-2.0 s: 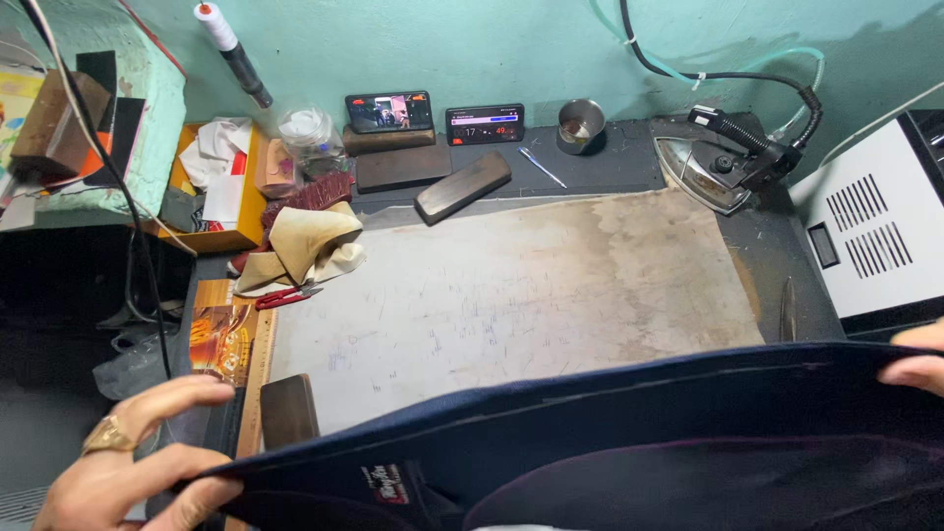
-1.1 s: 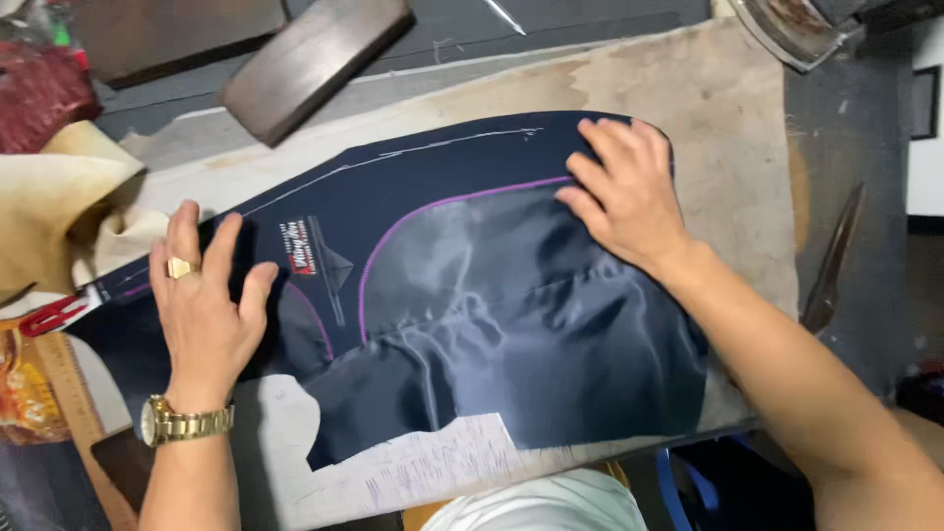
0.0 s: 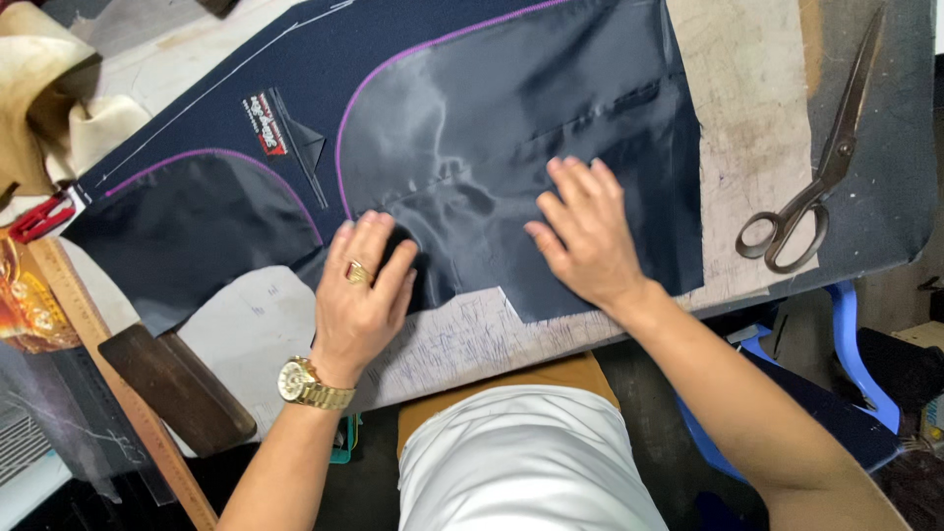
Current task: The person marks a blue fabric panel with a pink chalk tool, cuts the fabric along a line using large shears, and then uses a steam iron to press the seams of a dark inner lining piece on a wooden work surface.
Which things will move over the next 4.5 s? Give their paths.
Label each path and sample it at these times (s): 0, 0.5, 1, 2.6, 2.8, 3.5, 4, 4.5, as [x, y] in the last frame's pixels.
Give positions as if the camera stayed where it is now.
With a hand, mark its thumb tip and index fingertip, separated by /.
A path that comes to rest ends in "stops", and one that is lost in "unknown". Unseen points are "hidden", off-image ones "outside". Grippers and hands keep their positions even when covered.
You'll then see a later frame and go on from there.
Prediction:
navy jacket panel with dark lining: [420, 162] [414, 160] [412, 152] [418, 183] [422, 155] [409, 156] [414, 159] [419, 162]
left hand: [412, 267]/[415, 244] [450, 298]/[445, 259] [390, 229]/[389, 201] unknown
right hand: [526, 223]/[539, 197] [497, 250]/[508, 224] [493, 218]/[503, 197] [429, 66]/[423, 24] [494, 205]/[497, 175] [513, 375]/[501, 359] [512, 306]/[509, 284] [509, 289]/[511, 262]

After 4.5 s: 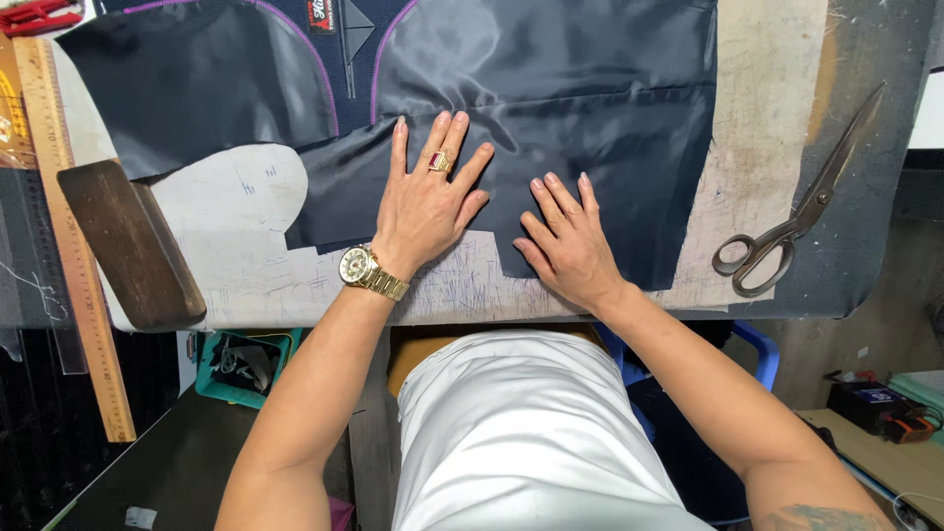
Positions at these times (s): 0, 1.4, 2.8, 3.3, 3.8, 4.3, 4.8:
navy jacket panel with dark lining: [443, 100] [443, 100] [443, 100] [443, 100] [444, 78] [438, 109] [423, 113]
dark brown wooden block: [131, 246] [397, 225] [469, 255] stops
large metal shears: [811, 207] [811, 207] [830, 179] [868, 154] [863, 160] stops
left hand: [489, 190]/[492, 145] [415, 260]/[379, 225] outside outside [653, 15]/outside [632, 98]/[662, 58] [662, 60]/[707, 34]
right hand: [511, 238]/[521, 214] [520, 238]/[529, 217] [776, 211]/[797, 198] [822, 181]/[836, 171] [685, 80]/[715, 63] [672, 81]/[695, 72] [678, 72]/[712, 65]

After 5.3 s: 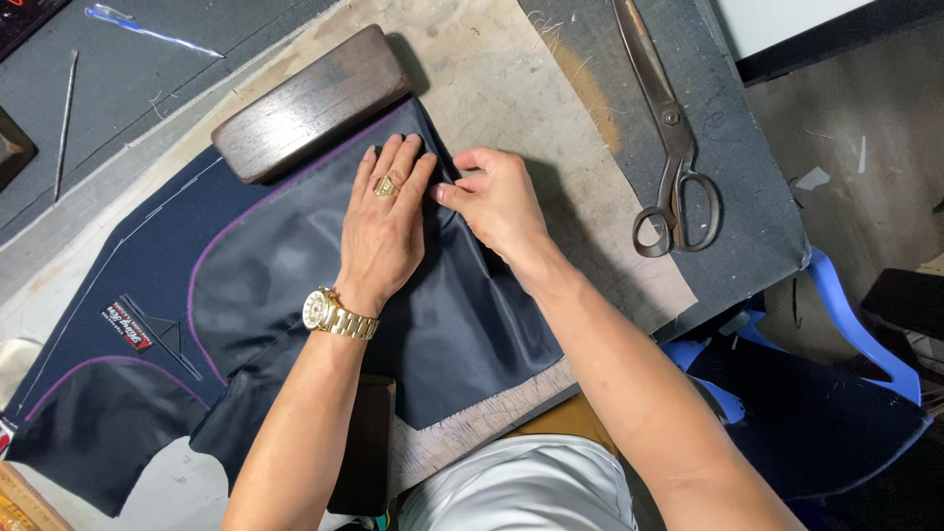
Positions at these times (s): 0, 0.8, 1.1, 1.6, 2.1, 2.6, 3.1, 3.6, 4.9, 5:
navy jacket panel with dark lining: [280, 317] [279, 308] [281, 311] [288, 308] [290, 307] [291, 305] [293, 309] [293, 312] [302, 321] [302, 321]
left hand: [416, 191]/[432, 155] [449, 198]/[457, 163] [455, 203]/[456, 158] [459, 206]/[455, 161] [462, 222]/[462, 181] [508, 327]/[512, 296] [519, 346]/[529, 319] [529, 377]/[543, 352] [534, 392]/[551, 368] [534, 394]/[548, 372]
right hand: [432, 190]/[452, 164] [507, 320]/[525, 284] [514, 353]/[529, 320] [530, 357]/[539, 332] [534, 351]/[540, 336] [539, 361]/[550, 339] [539, 362]/[551, 342] [542, 364]/[556, 342] [558, 393]/[549, 382] [559, 392]/[541, 380]

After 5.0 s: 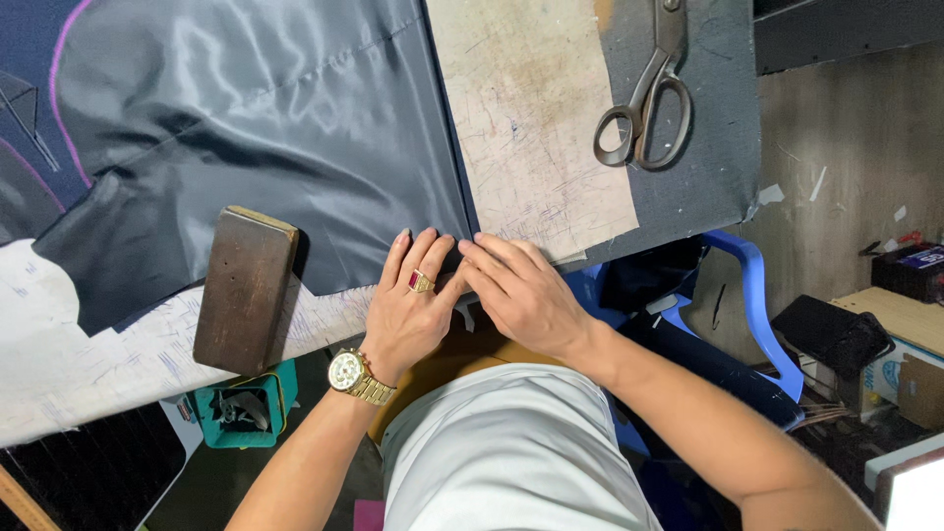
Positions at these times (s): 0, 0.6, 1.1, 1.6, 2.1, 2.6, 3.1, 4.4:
navy jacket panel with dark lining: [192, 118] [173, 121] [173, 120] [173, 130] [177, 139] stops
steam iron: hidden hidden hidden hidden hidden outside outside [478, 113]
right hand: [475, 279]/[458, 261] [497, 266]/[492, 258] [420, 33]/[449, 26] [418, 28]/[449, 14] [438, 83]/[411, 78] unknown

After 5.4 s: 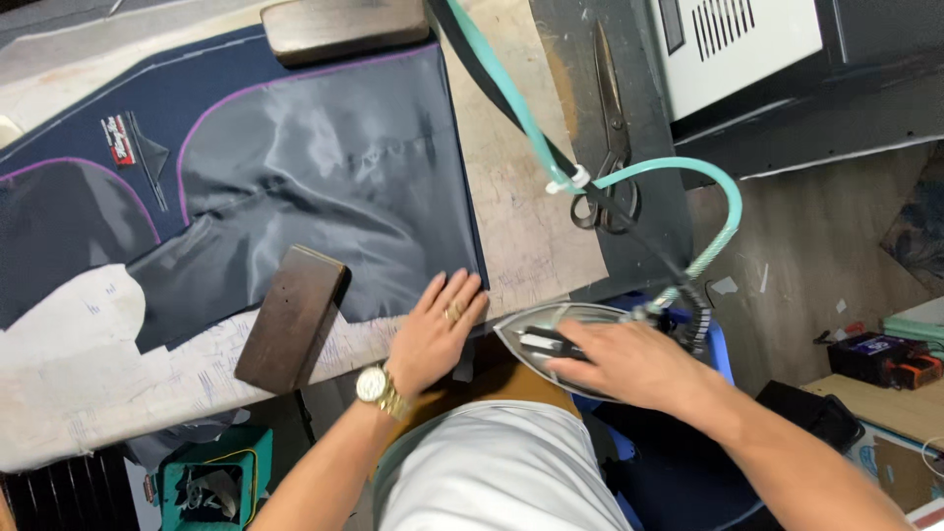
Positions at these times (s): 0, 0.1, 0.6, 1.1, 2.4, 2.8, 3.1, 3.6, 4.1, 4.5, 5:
steam iron: [590, 351] [609, 338] [492, 124] [516, 86] [544, 62] hidden hidden hidden hidden hidden hidden
left hand: [464, 315]/[484, 294] [464, 325]/[483, 305] [470, 325]/[481, 300] [471, 323]/[481, 300] [460, 323]/[470, 310] [462, 315]/[463, 296] [452, 310]/[452, 294] [318, 319]/[300, 300] [363, 317]/[367, 305] [425, 294]/[437, 283] [435, 239]/[457, 220]
right hand: [557, 360]/[565, 337] [580, 336]/[584, 311] [465, 107]/[496, 109] [487, 47]/[516, 53] [561, 25]/[557, 29] unknown

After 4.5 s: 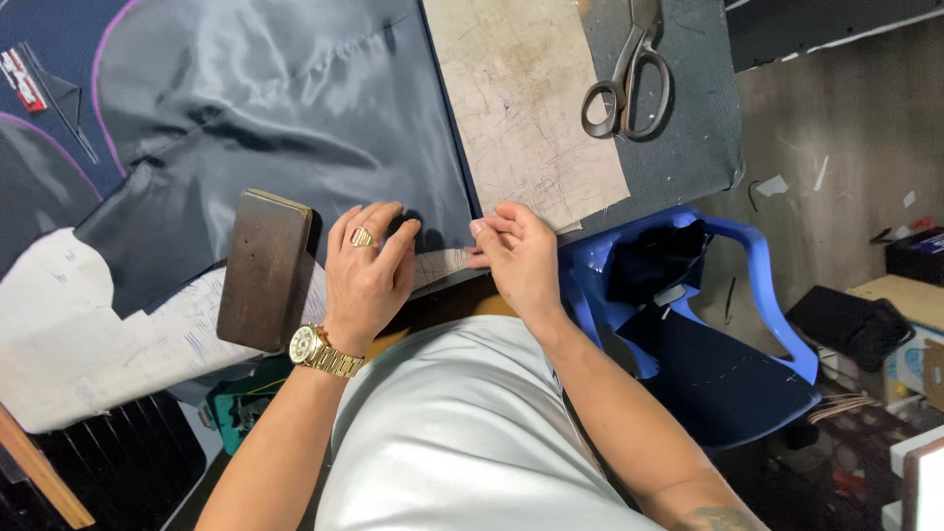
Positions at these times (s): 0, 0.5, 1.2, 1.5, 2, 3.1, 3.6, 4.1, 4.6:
left hand: [408, 236]/[418, 223] [414, 168]/[436, 141] [413, 177]/[439, 145] [420, 166]/[447, 135] [426, 197]/[454, 172] [438, 223]/[468, 198] [426, 217]/[455, 187] [443, 228]/[467, 203] [440, 233]/[468, 212]
right hand: [478, 224]/[495, 212] [460, 223]/[482, 211] [459, 224]/[480, 205] [462, 224]/[479, 209] [467, 225]/[480, 215] [468, 229]/[489, 219] stops

